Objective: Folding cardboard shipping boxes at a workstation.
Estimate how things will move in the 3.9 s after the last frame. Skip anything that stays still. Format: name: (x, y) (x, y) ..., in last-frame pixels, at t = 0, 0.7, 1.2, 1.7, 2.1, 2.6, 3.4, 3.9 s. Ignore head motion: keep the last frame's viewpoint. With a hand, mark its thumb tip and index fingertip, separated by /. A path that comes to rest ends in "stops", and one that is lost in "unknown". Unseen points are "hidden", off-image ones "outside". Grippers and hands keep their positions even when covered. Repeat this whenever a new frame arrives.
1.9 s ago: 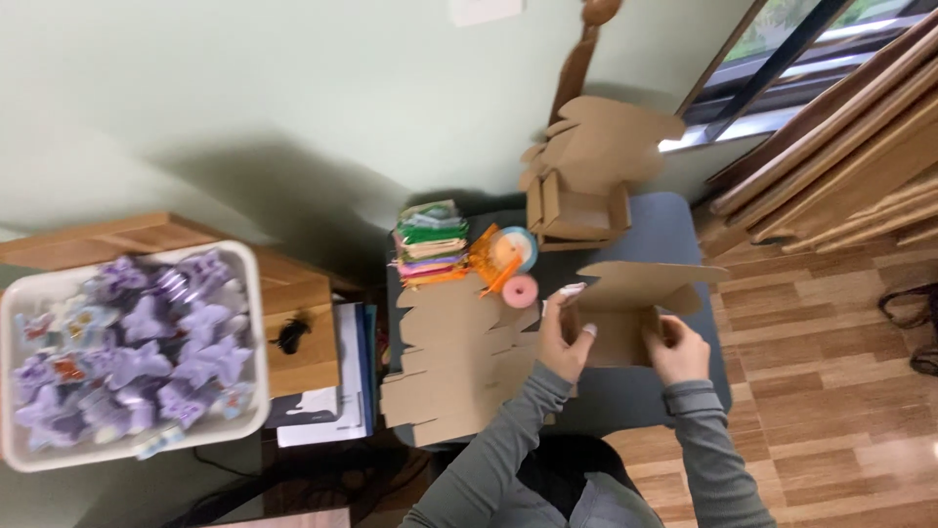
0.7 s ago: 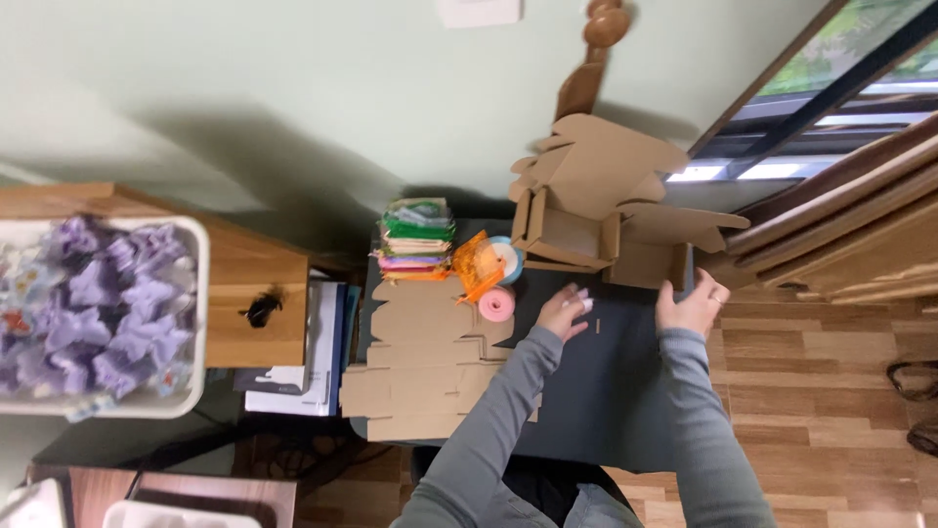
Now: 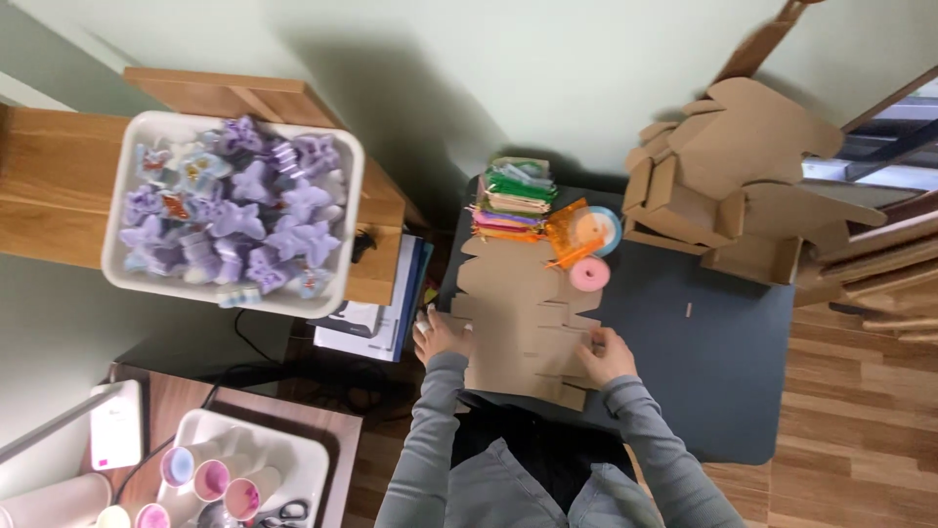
brown cardboard mailer box: (523, 323) (523, 336) (524, 307) (542, 275) (542, 273) (535, 281) (537, 302) (533, 303)
left hand: (469, 329)/(427, 302) (445, 341)/(413, 307) (446, 322)/(419, 283) (464, 285)/(448, 273) (483, 301)/(459, 274) (477, 305)/(459, 277) (484, 328)/(486, 297) (462, 323)/(472, 293)
right hand: (578, 346)/(593, 331) (588, 347)/(612, 331) (586, 348)/(594, 318) (585, 301)/(600, 292) (573, 310)/(599, 296) (573, 319)/(583, 310) (576, 336)/(579, 314) (606, 309)/(572, 313)

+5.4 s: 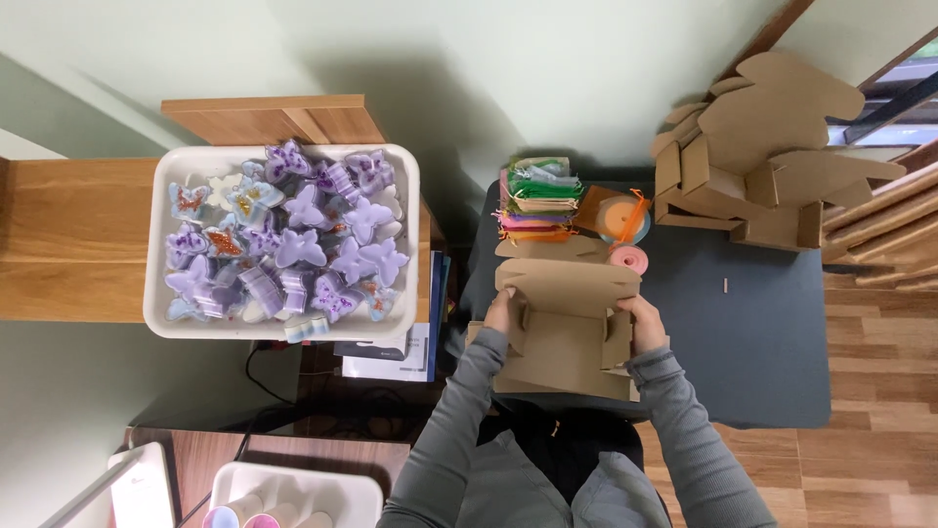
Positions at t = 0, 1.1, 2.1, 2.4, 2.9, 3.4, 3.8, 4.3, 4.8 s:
brown cardboard mailer box: (566, 326) (564, 315) (584, 290) (581, 290) (579, 291) (577, 296) (576, 298) (571, 283) (572, 277)
left hand: (507, 288)/(515, 288) (530, 286)/(522, 289) (543, 324)/(514, 290) (539, 321)/(508, 279) (533, 328)/(503, 286) (536, 328)/(505, 280) (525, 318)/(515, 280) (513, 300)/(500, 273) (518, 305)/(500, 281)
right hand: (626, 299)/(614, 297) (600, 297)/(604, 277) (622, 282)/(631, 271) (616, 284)/(626, 272) (610, 285)/(620, 277) (608, 289)/(613, 278) (610, 291)/(606, 284) (627, 346)/(636, 269) (603, 342)/(642, 258)

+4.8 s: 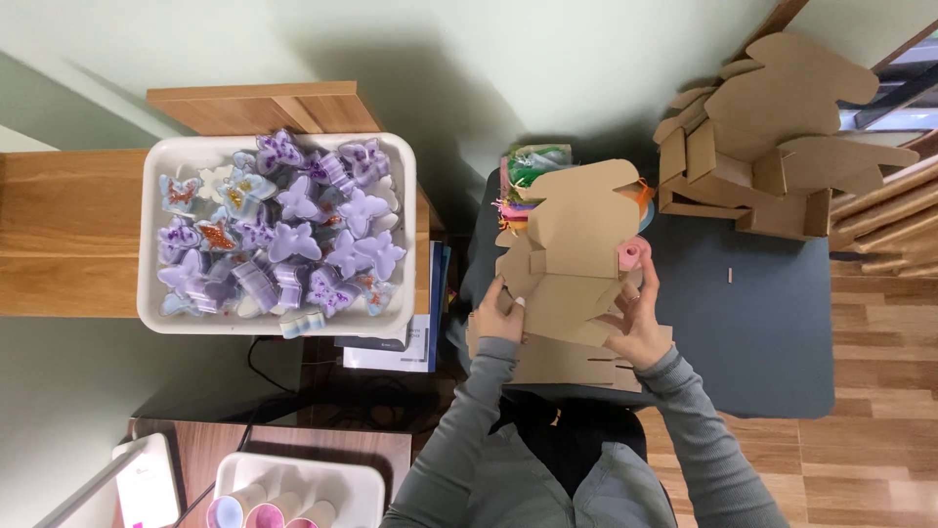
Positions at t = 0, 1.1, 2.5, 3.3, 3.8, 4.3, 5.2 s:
brown cardboard mailer box: (575, 271) (581, 271) (608, 281) (585, 282) (597, 285) (598, 290) (597, 293)
left hand: (519, 299)/(501, 274) (526, 303)/(513, 275) (601, 383)/(541, 261) (582, 329)/(540, 266) (571, 292)/(545, 266) (545, 283)/(526, 261) (582, 318)/(526, 270)
right hand: (606, 337)/(646, 252) (592, 327)/(629, 269) (652, 316)/(652, 263) (630, 311)/(648, 266) (633, 312)/(645, 262) (641, 290)/(667, 263) (636, 306)/(661, 263)

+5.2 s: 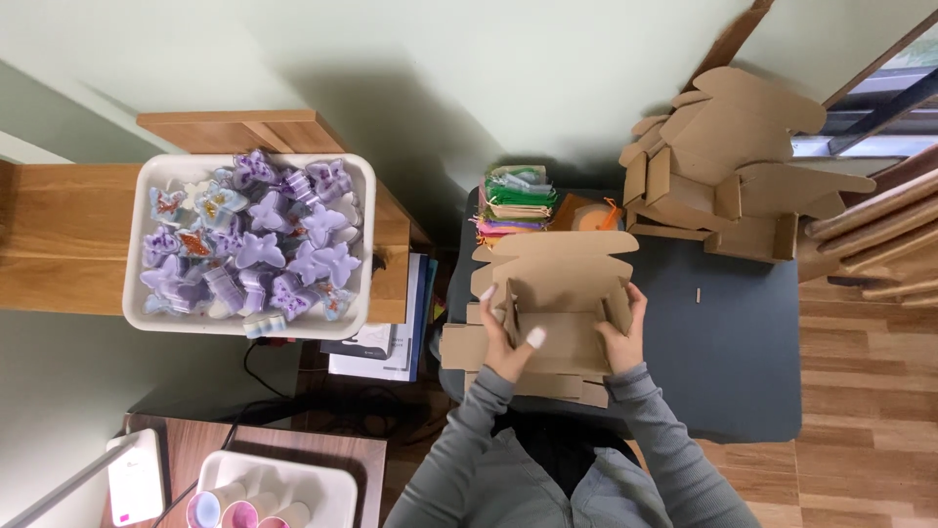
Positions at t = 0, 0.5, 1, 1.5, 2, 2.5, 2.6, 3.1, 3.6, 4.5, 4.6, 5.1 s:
left hand: (542, 333)/(493, 285) (511, 308)/(496, 294) (524, 310)/(509, 297) (521, 304)/(516, 292) (514, 315)/(510, 293) (567, 349)/(518, 285) (567, 345)/(519, 283) (562, 351)/(518, 287) (560, 355)/(530, 291) stops
right hand: (601, 324)/(626, 283) (587, 322)/(611, 290) (598, 319)/(635, 288) (585, 321)/(594, 294) (593, 312)/(595, 291) (592, 317)/(594, 294) (587, 325)/(587, 296) (580, 320)/(596, 298) (589, 319)/(610, 293) (591, 320)/(608, 293) (589, 321)/(605, 293) (589, 321)/(601, 299)

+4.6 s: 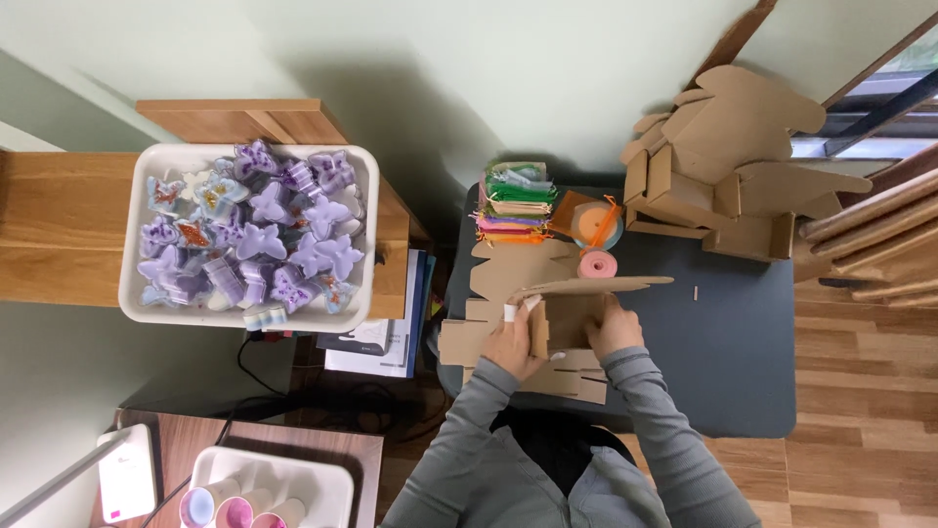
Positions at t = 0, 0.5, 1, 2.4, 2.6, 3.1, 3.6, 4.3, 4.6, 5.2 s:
left hand: (552, 356)/(528, 296) (557, 356)/(525, 294) (527, 306)/(522, 294) (524, 324)/(506, 298) (534, 325)/(525, 301) (522, 323)/(507, 302) (524, 320)/(512, 310) (533, 306)/(500, 276) (524, 299)/(503, 273) (533, 304)/(513, 299)
right hand: (588, 322)/(604, 294) (588, 321)/(600, 299) (594, 320)/(597, 309) (591, 329)/(599, 315) (601, 325)/(605, 315) (588, 333)/(598, 318) (588, 332)/(602, 313) (605, 309)/(635, 275) (609, 313)/(636, 283) (618, 299)/(624, 292)

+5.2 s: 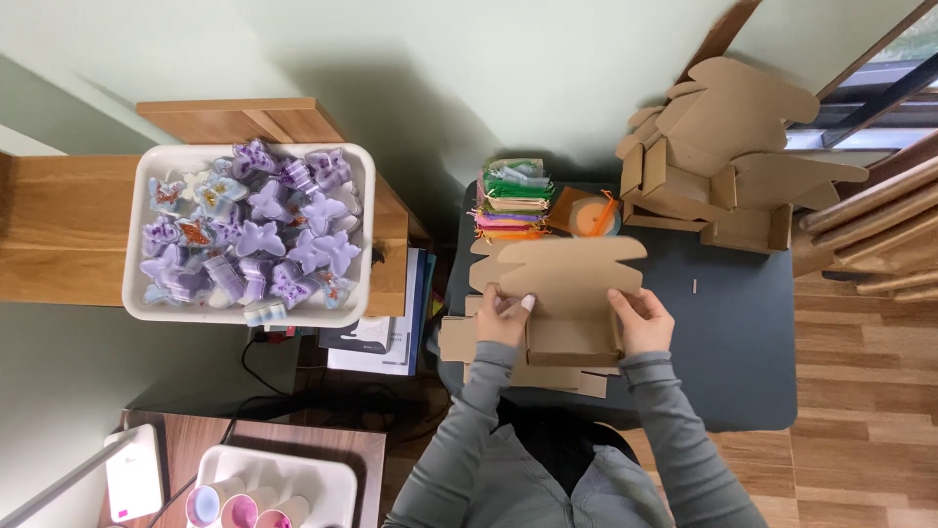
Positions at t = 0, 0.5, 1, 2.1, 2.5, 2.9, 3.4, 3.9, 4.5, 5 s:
brown cardboard mailer box: (572, 304) (567, 307) (563, 306) (564, 323) (565, 326) (564, 326) (608, 318) (721, 300) (773, 236) (786, 217)
left hand: (531, 299)/(512, 294) (530, 298)/(505, 305) (528, 290)/(511, 263) (494, 303)/(498, 318) (499, 288)/(528, 278) (450, 278)/(496, 261) (582, 324)/(560, 284) (699, 308)/(664, 267) (651, 314)/(649, 297) (556, 306)/(549, 291)
right hand: (616, 293)/(622, 285) (599, 301)/(608, 290) (609, 296)/(608, 261) (618, 309)/(619, 319) (633, 317)/(618, 300) (599, 310)/(590, 298) (664, 296)/(659, 290) (750, 317)/(755, 316) (809, 248)/(817, 253) (747, 278)/(753, 270)

